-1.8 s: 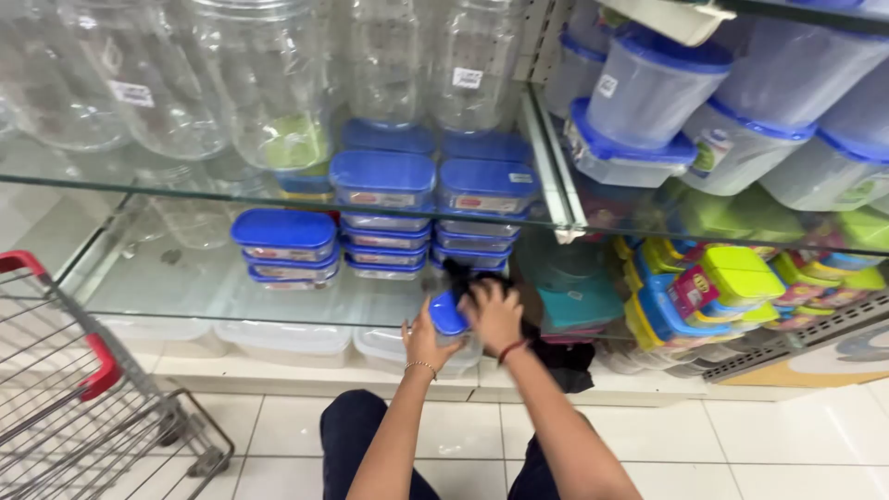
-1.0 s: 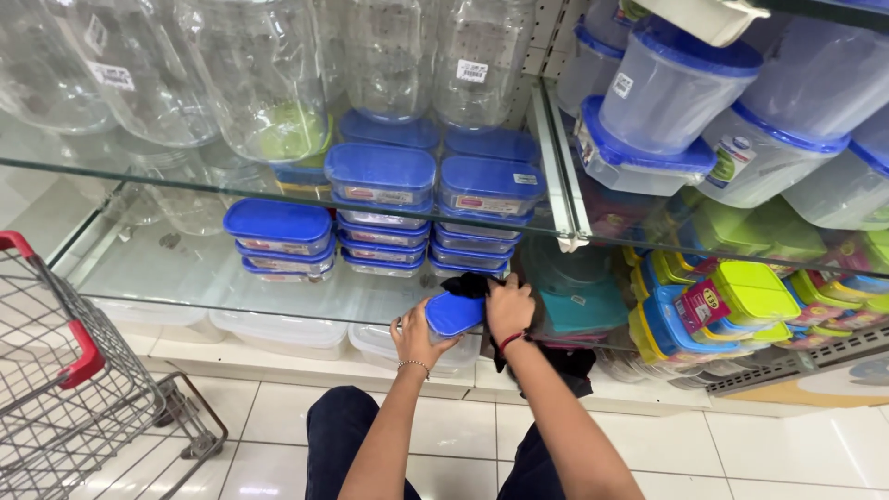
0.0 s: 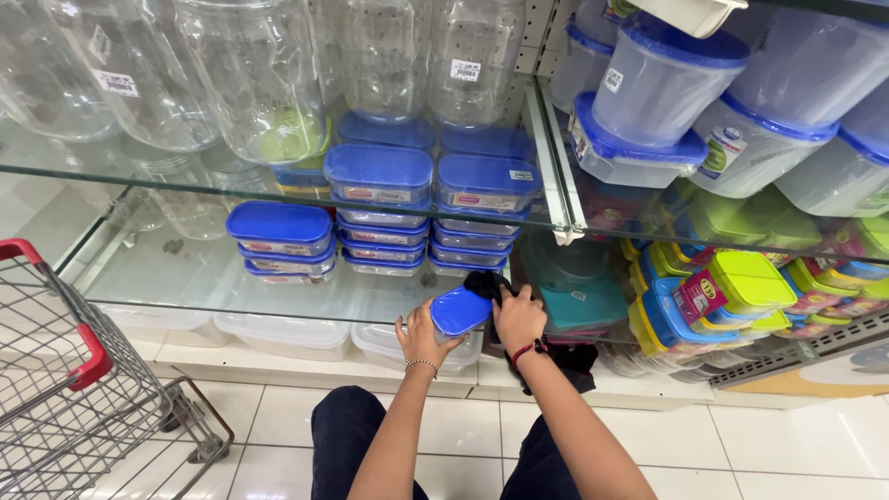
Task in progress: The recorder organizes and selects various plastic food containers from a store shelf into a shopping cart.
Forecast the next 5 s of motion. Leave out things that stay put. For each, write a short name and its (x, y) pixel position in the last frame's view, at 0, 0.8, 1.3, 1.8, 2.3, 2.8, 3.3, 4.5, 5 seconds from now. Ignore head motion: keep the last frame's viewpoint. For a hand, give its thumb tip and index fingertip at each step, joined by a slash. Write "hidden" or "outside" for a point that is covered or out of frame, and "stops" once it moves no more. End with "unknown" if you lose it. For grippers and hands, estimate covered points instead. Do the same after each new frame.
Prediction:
black cleaning cloth: (488, 287) (433, 316) (459, 293) (490, 298) (487, 310) (460, 334) (451, 320) (471, 318) (477, 310)
oval container with blue lid: (463, 310) (473, 300) (462, 308) (466, 315) (462, 314) (465, 303) (467, 306) (467, 290) (462, 295)
left hand: (466, 339)/(433, 298) (440, 341)/(435, 312) (462, 340)/(430, 304) (470, 344)/(433, 301) (467, 326)/(446, 292) (453, 329)/(428, 316) (454, 332)/(436, 305) (459, 298)/(443, 265) (470, 311)/(442, 270)
right hand: (494, 301)/(504, 285) (447, 323)/(441, 308) (475, 299)/(475, 286) (501, 306)/(503, 290) (490, 301)/(495, 291) (463, 318)/(460, 303) (456, 325)/(454, 307) (465, 314)/(465, 295) (479, 303)/(478, 289)

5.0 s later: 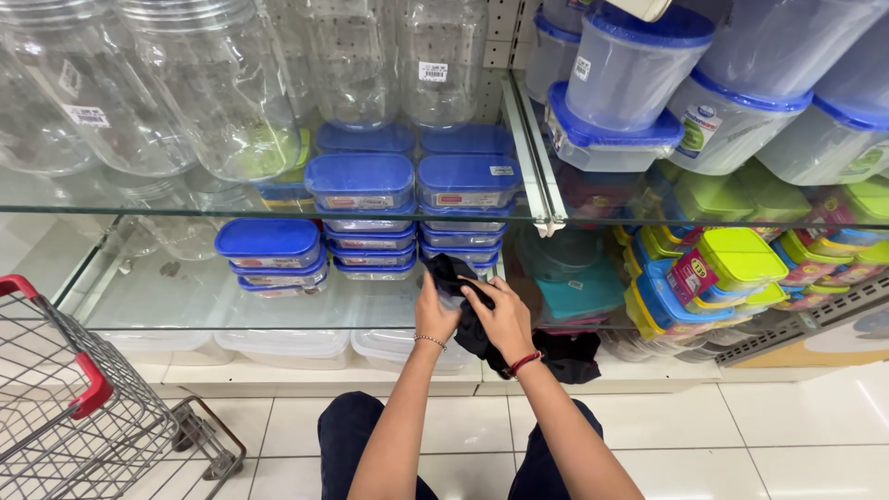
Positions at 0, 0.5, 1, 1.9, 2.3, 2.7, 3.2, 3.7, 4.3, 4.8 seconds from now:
black cleaning cloth: (464, 300) (457, 311) (454, 315) (468, 315) (473, 324) (489, 291) (479, 309) (537, 286) (537, 281) (546, 276)
oval container with blue lid: (453, 289) (442, 292) (431, 305) (457, 308) (472, 307) (462, 310) (461, 308) (488, 299) (498, 288) (500, 285)
left hand: (461, 304)/(431, 266) (450, 302)/(428, 272) (441, 331)/(425, 297) (473, 339)/(448, 303) (473, 342)/(460, 319) (471, 333)/(442, 298) (456, 313)/(436, 298) (485, 340)/(485, 300) (518, 311)/(509, 268) (520, 307)/(508, 265)
right hand: (465, 293)/(464, 280) (456, 288)/(461, 286) (451, 297)/(460, 296) (461, 292)/(473, 296) (472, 312)/(473, 300) (493, 275)/(497, 269) (485, 301)/(482, 291) (513, 302)/(524, 276) (513, 282)/(507, 263) (490, 241)/(491, 216)

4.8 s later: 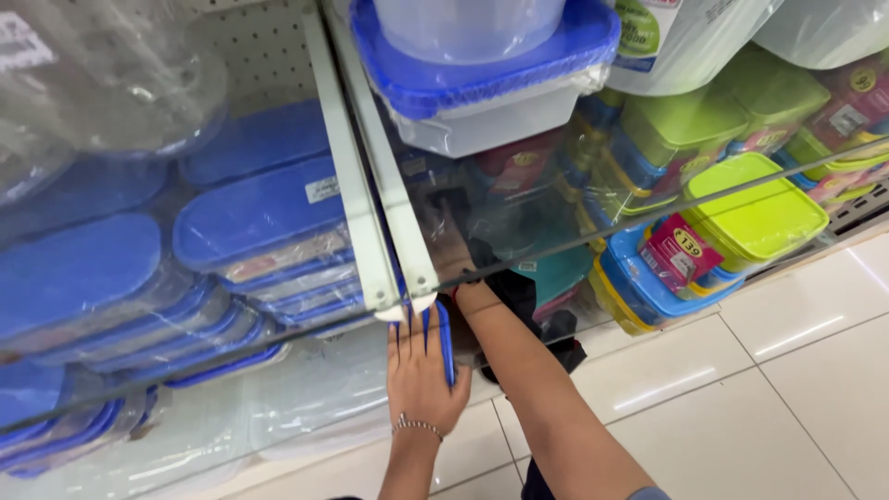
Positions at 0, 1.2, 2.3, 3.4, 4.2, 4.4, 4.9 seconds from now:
black cleaning cloth: (493, 278) (543, 291) (527, 298) (521, 300) (526, 332) (520, 339) (518, 294)
oval container with blue lid: (424, 342) (414, 360) (409, 354) (417, 334) (438, 373) (456, 343) (439, 226)
left hand: (462, 364)/(427, 305) (455, 370)/(423, 309) (458, 359)/(420, 302) (458, 356)/(425, 298) (462, 388)/(448, 311) (473, 359)/(502, 303) (447, 243)/(461, 212)
right hand: (405, 251)/(394, 217) (506, 270)/(548, 242) (512, 297)/(513, 281) (414, 270)/(415, 256) (512, 321)/(523, 304) (511, 314)/(522, 299) (480, 261)/(496, 228)

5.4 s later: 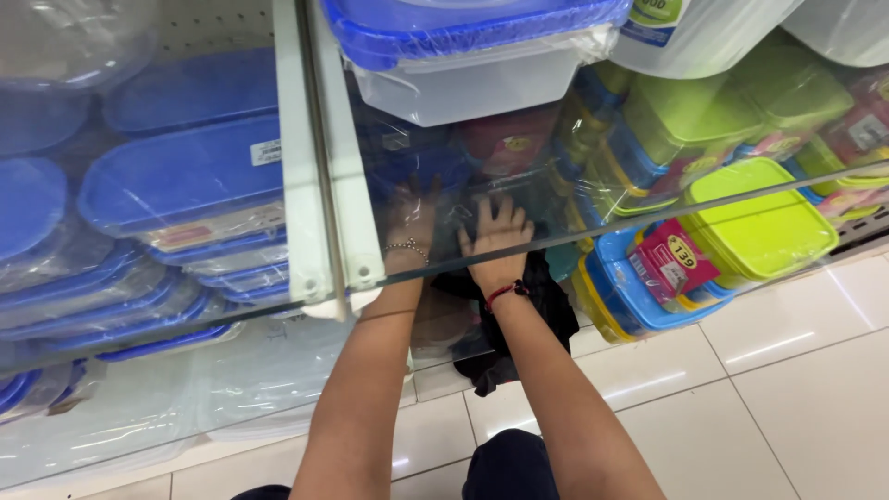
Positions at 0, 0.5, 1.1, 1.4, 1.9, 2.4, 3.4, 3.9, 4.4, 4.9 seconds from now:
black cleaning cloth: (521, 285) (463, 340) (120, 431) (80, 413) (197, 443) (478, 326) (481, 286) (462, 274) (265, 407) (99, 406)
oval container with blue lid: outside outside outside outside (99, 380) (455, 241) (430, 137) (421, 139) stops
left hand: (425, 203)/(435, 173) (405, 346)/(396, 299) outside outside outside (420, 289)/(377, 240) (429, 183)/(421, 183) (422, 234)/(399, 210) (109, 382)/(82, 356) outside
right hand: (460, 232)/(479, 197) (429, 327)/(443, 311) (29, 368)/(84, 324) (7, 327)/(70, 299) (210, 376)/(222, 346) (511, 266)/(521, 249) (449, 177)/(463, 155) (449, 217)/(448, 211) (214, 358)/(226, 350) (21, 339)/(81, 305)

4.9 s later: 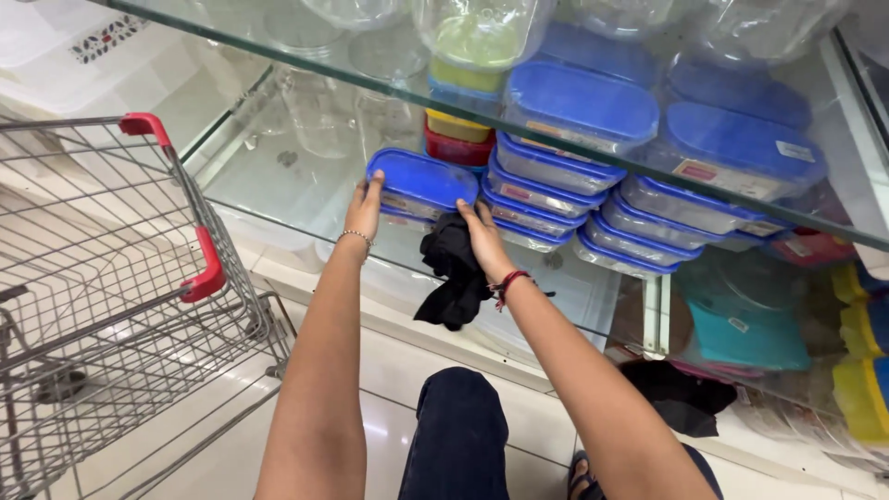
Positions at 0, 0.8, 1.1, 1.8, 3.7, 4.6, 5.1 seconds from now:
black cleaning cloth: (454, 268) (668, 376) (774, 393) (795, 340) (777, 316) (790, 341) (636, 309)
stack of two blue-lidded oval containers: (422, 187) (666, 308) (785, 308) (809, 243) hidden (864, 186) (864, 186)
left hand: (377, 171)/(361, 173) (624, 313)/(588, 286) (734, 297)/(691, 277) (762, 241)/(736, 227) (721, 178)/(709, 170) (707, 334)/(703, 300) (555, 303)/(552, 270)
right hand: (461, 202)/(471, 197) (729, 344)/(734, 321) (849, 356)/(835, 348) (850, 247)/(858, 247) (845, 207)/(834, 217) (752, 335)/(778, 317) (601, 322)/(609, 296)

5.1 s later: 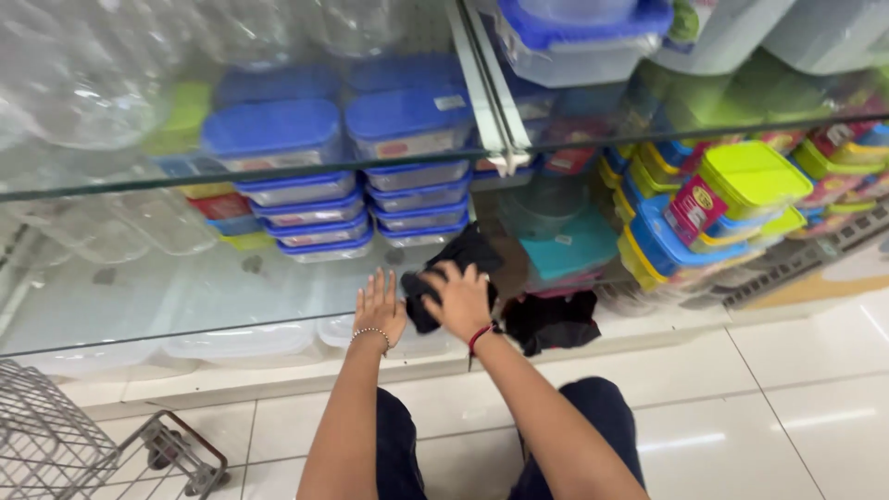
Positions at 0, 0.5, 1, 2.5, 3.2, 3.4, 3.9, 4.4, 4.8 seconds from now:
black cleaning cloth: (451, 275) (556, 251) (447, 272) (681, 311) (627, 312) (618, 307) (643, 282) (690, 260) (826, 189)
stack of colorful containers with lime and blue lids: (711, 211) (711, 211) (711, 211) (711, 211) (654, 212) (645, 207) (648, 189) (690, 190) (694, 214)
left hand: (402, 297)/(391, 270) (415, 306)/(384, 276) (415, 303)/(383, 272) (642, 245)/(620, 220) (595, 230)/(568, 213) (573, 232)/(550, 219) (559, 230)/(545, 214) (632, 205)/(571, 160) (663, 220)/(610, 138)
right hand: (428, 299)/(427, 273) (520, 257)/(547, 240) (431, 300)/(426, 271) (693, 307)/(722, 272) (632, 304)/(656, 262) (627, 299)/(648, 253) (651, 270)/(644, 234) (702, 247)/(702, 217) (834, 173)/(870, 138)

